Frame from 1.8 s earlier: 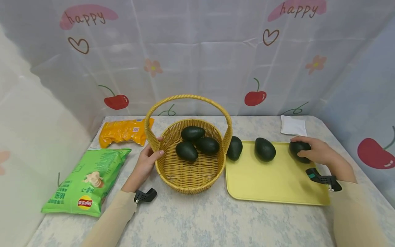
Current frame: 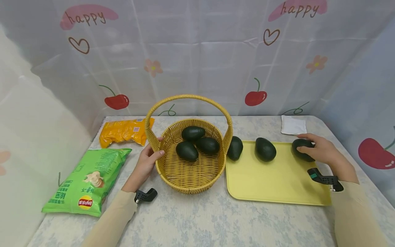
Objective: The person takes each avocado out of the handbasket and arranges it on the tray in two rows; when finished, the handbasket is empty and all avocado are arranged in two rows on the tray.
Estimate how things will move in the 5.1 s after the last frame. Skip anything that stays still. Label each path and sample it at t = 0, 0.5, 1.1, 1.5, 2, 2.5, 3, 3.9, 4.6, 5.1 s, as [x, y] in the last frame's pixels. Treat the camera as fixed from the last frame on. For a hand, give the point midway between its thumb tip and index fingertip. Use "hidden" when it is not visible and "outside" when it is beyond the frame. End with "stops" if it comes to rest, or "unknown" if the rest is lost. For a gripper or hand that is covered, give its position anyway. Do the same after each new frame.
dark green avocado: [207, 145] [207, 145] [207, 145] [207, 145] [207, 145] [206, 146] [207, 147] [208, 147] [210, 147] [214, 152]
right hand: [301, 142] [304, 139] [292, 134] [264, 142] [223, 156] [200, 151] [200, 147] [201, 149] [201, 149] [206, 154]

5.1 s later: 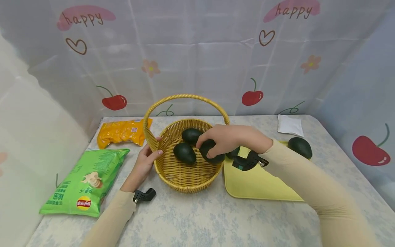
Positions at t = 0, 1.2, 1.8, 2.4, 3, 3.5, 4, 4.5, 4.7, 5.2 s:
dark green avocado: [212, 151] [239, 170] [237, 176] [236, 179] stops
right hand: [204, 153] [236, 166] [235, 171] [233, 174] [233, 171] [235, 169] [235, 171] [238, 167] [240, 166] [242, 164]

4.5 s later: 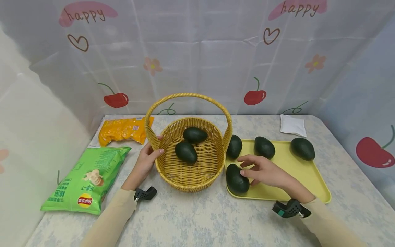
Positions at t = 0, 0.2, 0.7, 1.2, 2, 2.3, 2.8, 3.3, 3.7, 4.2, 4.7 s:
dark green avocado: [186, 153] [186, 153] [186, 153] [186, 153] [186, 153] [186, 152] [182, 155] [182, 155] [184, 155] [192, 152] [210, 157]
right hand: [240, 167] [241, 166] [244, 164] [229, 155] [184, 147] [182, 148] [175, 155] [174, 156] [176, 156] [184, 153] [203, 157]

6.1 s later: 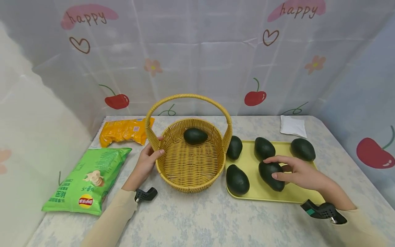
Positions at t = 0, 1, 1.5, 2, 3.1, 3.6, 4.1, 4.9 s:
right hand: [270, 169] [268, 173] [270, 172] [271, 170] [277, 163] [249, 155] [211, 157] [184, 138]

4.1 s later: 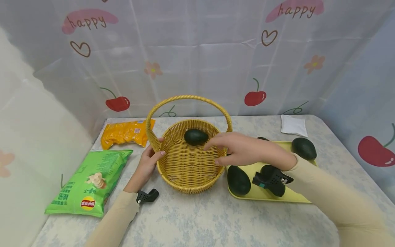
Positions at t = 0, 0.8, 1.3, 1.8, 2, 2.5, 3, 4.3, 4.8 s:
dark green avocado: [196, 137] [195, 138] [196, 139] [197, 140] [197, 142] [196, 145] [197, 150] [278, 162] [300, 171]
right hand: [211, 157] [185, 139] [190, 140] [191, 141] [191, 142] [189, 146] [190, 152] [274, 161] [299, 168]

